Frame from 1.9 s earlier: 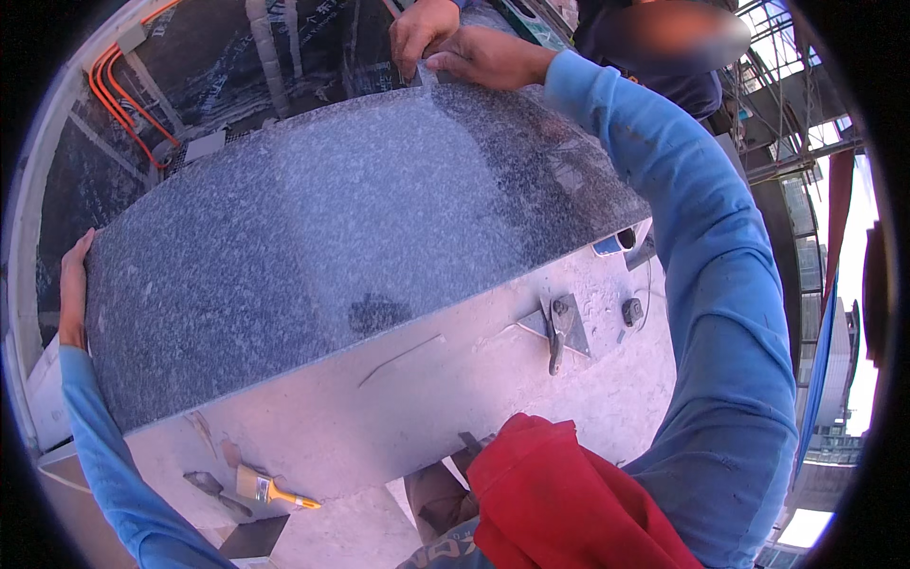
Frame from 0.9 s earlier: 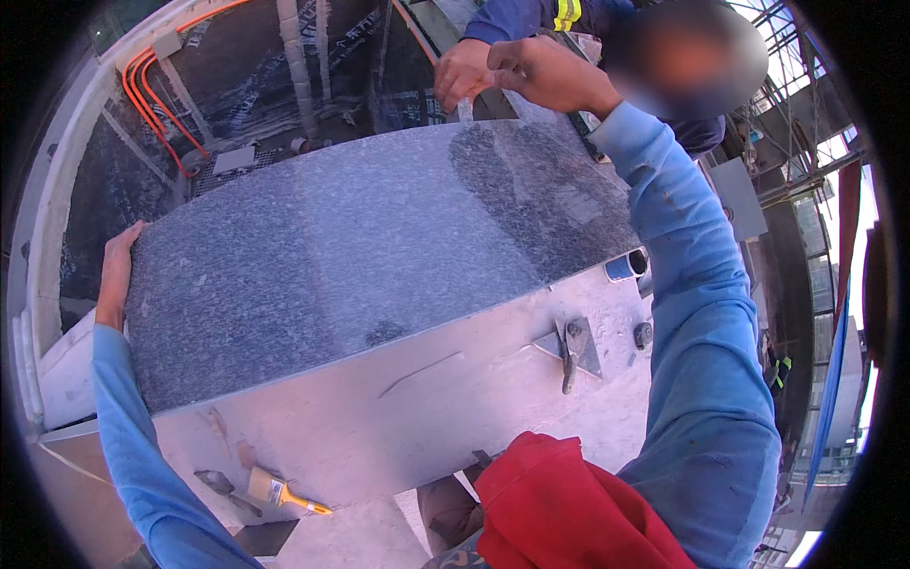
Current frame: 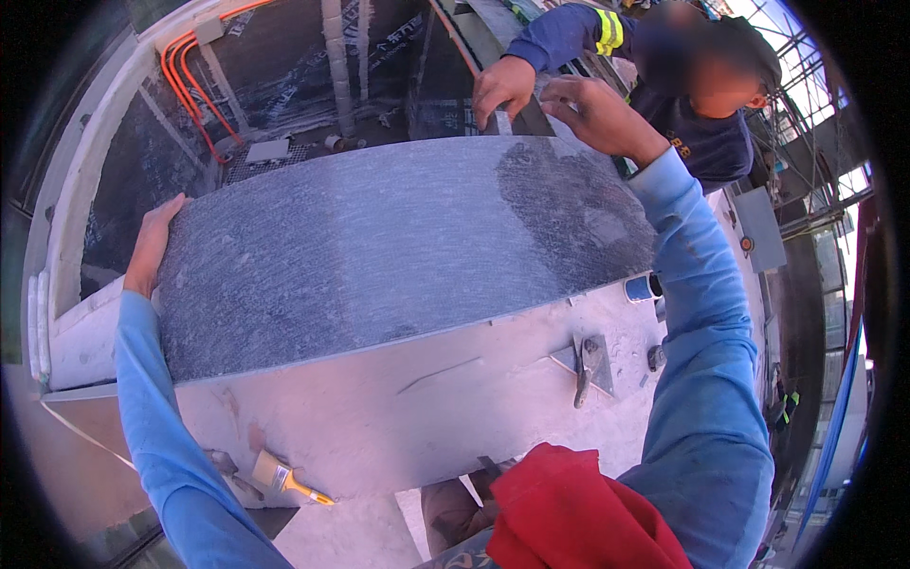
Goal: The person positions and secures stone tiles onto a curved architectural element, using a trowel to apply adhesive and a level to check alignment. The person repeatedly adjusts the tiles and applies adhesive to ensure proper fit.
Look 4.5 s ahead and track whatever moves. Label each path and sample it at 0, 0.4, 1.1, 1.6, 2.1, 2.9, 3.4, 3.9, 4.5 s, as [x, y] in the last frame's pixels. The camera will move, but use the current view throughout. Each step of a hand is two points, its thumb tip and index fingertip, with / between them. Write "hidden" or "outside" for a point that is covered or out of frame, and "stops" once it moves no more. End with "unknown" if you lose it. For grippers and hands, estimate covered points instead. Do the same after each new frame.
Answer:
large grey granite slab: [398, 256] [410, 248] [381, 252] [350, 254] [339, 258] [332, 253] [295, 270] stops
left hand: [179, 198]/[191, 207] [178, 199]/[190, 207] [181, 199]/[192, 206] [191, 189]/[199, 195] [190, 191]/[201, 202] [194, 186]/[205, 193] [192, 188]/[206, 199] [198, 185]/[203, 198] [198, 183]/[199, 199]
right hand: [548, 108]/[549, 98] [577, 174]/[588, 140] [562, 192]/[578, 150] [566, 189]/[578, 144] unknown

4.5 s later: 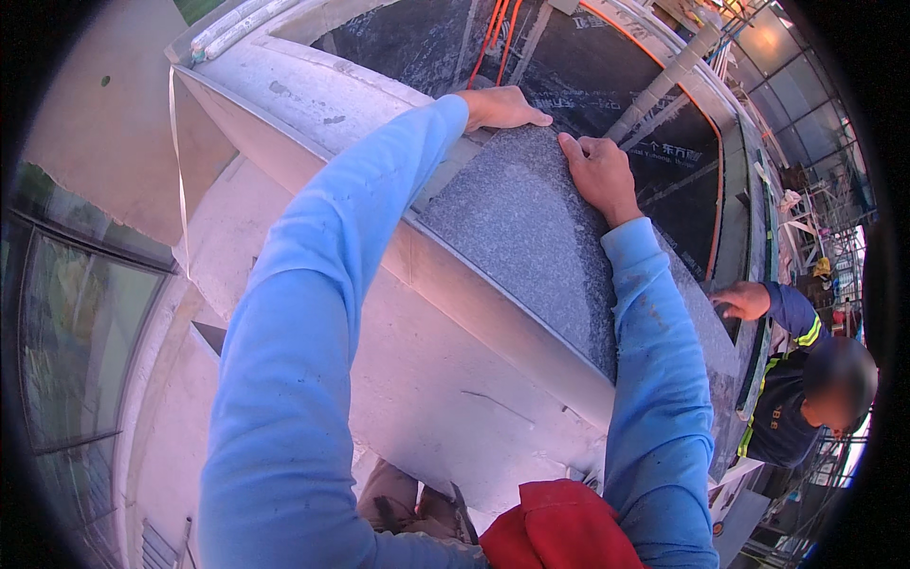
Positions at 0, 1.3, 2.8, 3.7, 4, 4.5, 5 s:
large grey granite slab: [566, 256] [576, 268] [588, 296] [599, 296] [625, 290] stops
small metal putty knife: hidden [547, 128] [522, 109] [559, 90] [622, 139] [655, 177] [306, 156]
left hand: [549, 121]/[523, 124] [540, 118]/[533, 131] [538, 88]/[530, 81] [554, 65]/[553, 65] [620, 134]/[619, 133] [654, 168]/[653, 168] [281, 192]/[273, 168]
right hand: [564, 136]/[575, 156] [569, 149]/[572, 154] [597, 198]/[607, 189] [643, 247]/[658, 229] [689, 257]/[693, 227] [695, 302]/[724, 263] [562, 480]/[575, 455]

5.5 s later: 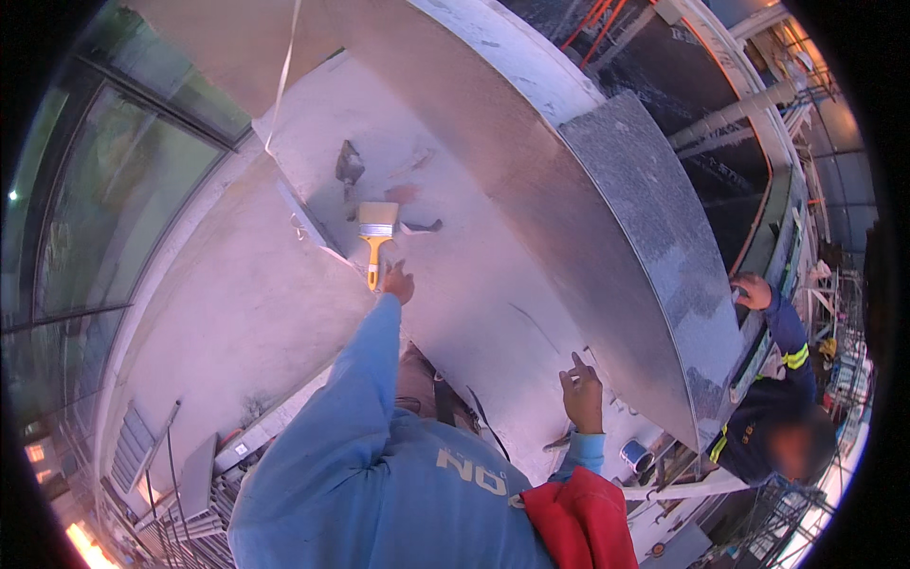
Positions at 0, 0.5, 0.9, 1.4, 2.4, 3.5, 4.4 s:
large grey granite slab: [668, 242] [668, 242] [668, 242] [668, 242] [668, 242] [654, 279] [655, 265]
left hand: [410, 273]/[403, 261] [398, 329]/[390, 322] [458, 367]/[453, 361] [433, 326]/[430, 327] [485, 330]/[484, 326] [710, 249]/[711, 231] [707, 218]/[690, 195]
right hand: [564, 377]/[573, 358] [517, 471]/[520, 466] [472, 493]/[471, 492] [499, 482]/[508, 482] [564, 479]/[565, 477] [690, 429]/[686, 425] [696, 431]/[691, 427]

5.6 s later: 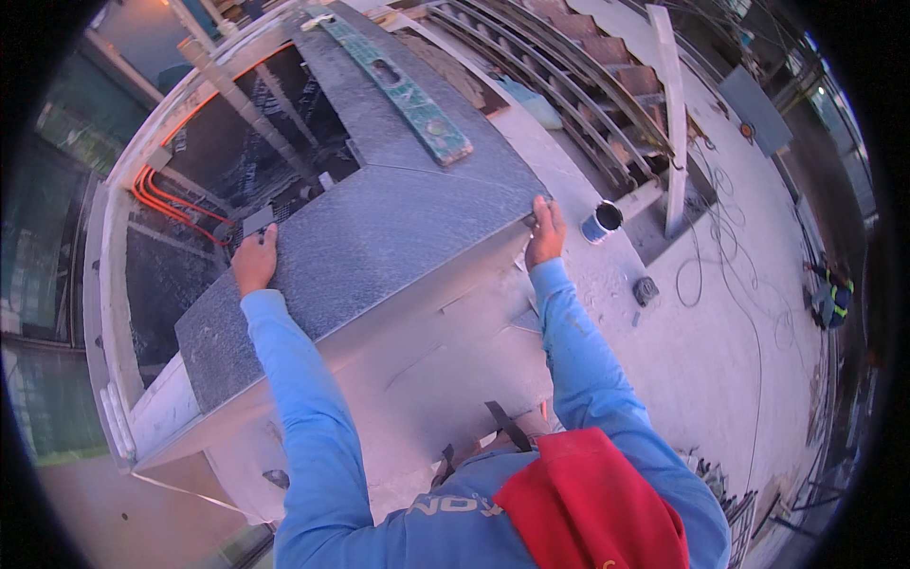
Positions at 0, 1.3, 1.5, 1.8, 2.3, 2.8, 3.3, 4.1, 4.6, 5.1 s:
large grey granite slab: [348, 263] [336, 259] [339, 245] [325, 251] [324, 261] [322, 287] [329, 292] [328, 287] [326, 284] [328, 277]
left hand: [270, 226]/[261, 240] [283, 218]/[277, 233] [281, 218]/[279, 233] [278, 225]/[279, 227] [268, 231]/[262, 225] [196, 384]/[203, 400] [196, 382]/[204, 398] [194, 379]/[205, 397] stops
right hand: [539, 200]/[533, 204] [563, 185]/[562, 177] [512, 199]/[513, 173] [287, 219]/[278, 206] [271, 228]/[273, 221] [270, 240]/[276, 221] stops

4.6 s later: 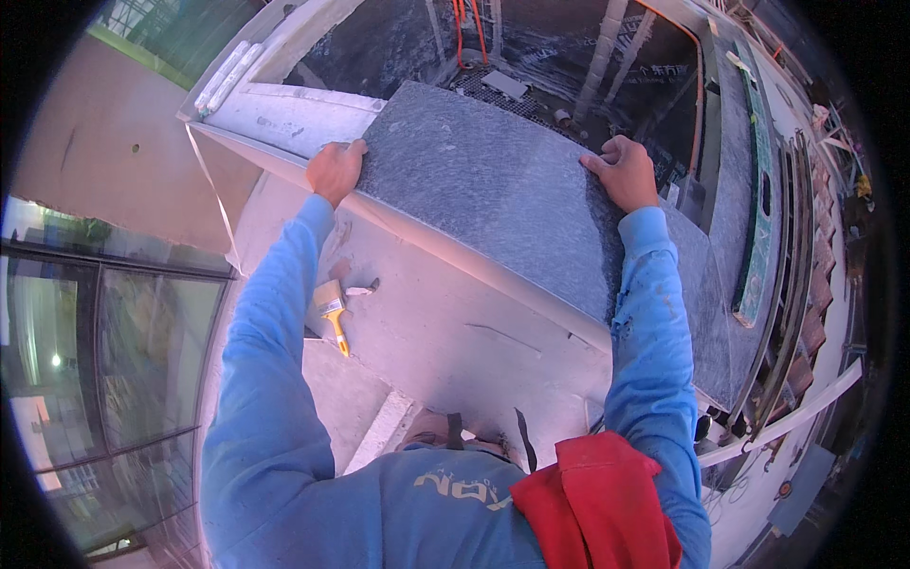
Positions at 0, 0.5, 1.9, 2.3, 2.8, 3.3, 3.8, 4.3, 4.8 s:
large grey granite slab: [533, 209] [538, 208] [597, 255] [594, 248] [552, 228] [531, 217] [583, 239] [591, 246] [575, 234]
left hand: [360, 145]/[349, 155] [361, 144]/[355, 154] [497, 96]/[487, 87] [580, 126]/[549, 136] [594, 150]/[567, 150] [602, 151]/[575, 149] [590, 145]/[564, 148] stops
right hand: [584, 159]/[607, 152] [588, 161]/[611, 155] [575, 159]/[595, 144] [590, 155]/[595, 145] [603, 156]/[608, 147] [607, 162]/[616, 155] [600, 156]/[603, 149] [597, 155]/[604, 151] [665, 192]/[670, 187]

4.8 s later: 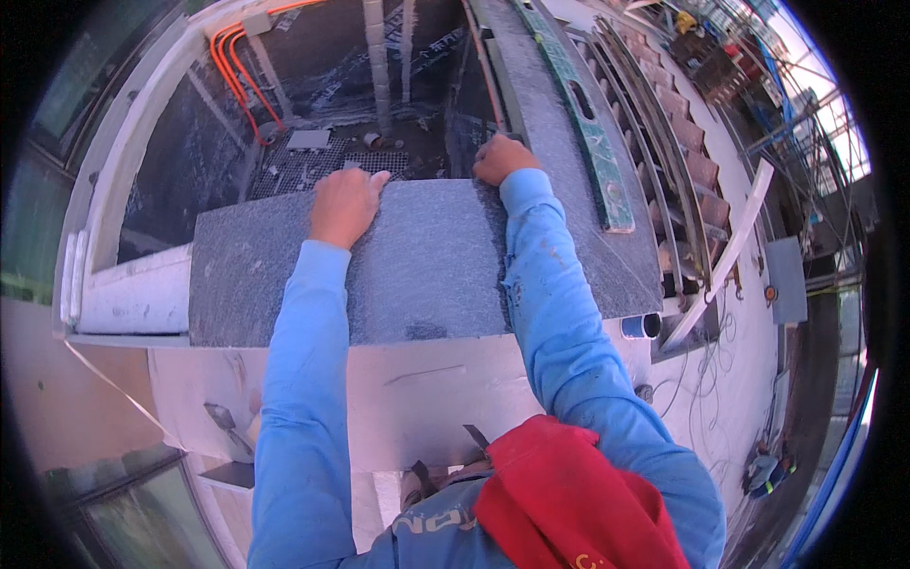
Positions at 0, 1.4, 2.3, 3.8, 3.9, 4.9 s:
large grey granite slab: [412, 263] [439, 266] [439, 268] [432, 265] [433, 266] [354, 252]
left hand: [385, 177]/[361, 191] [372, 174]/[351, 189] [371, 170]/[353, 177] [370, 165]/[349, 170] [371, 164]/[350, 169] [394, 166]/[377, 174]
right hand: [479, 165]/[482, 156] [472, 166]/[474, 160] [462, 164]/[472, 167] [502, 221]/[543, 186] [503, 219]/[544, 185] [557, 243]/[576, 210]

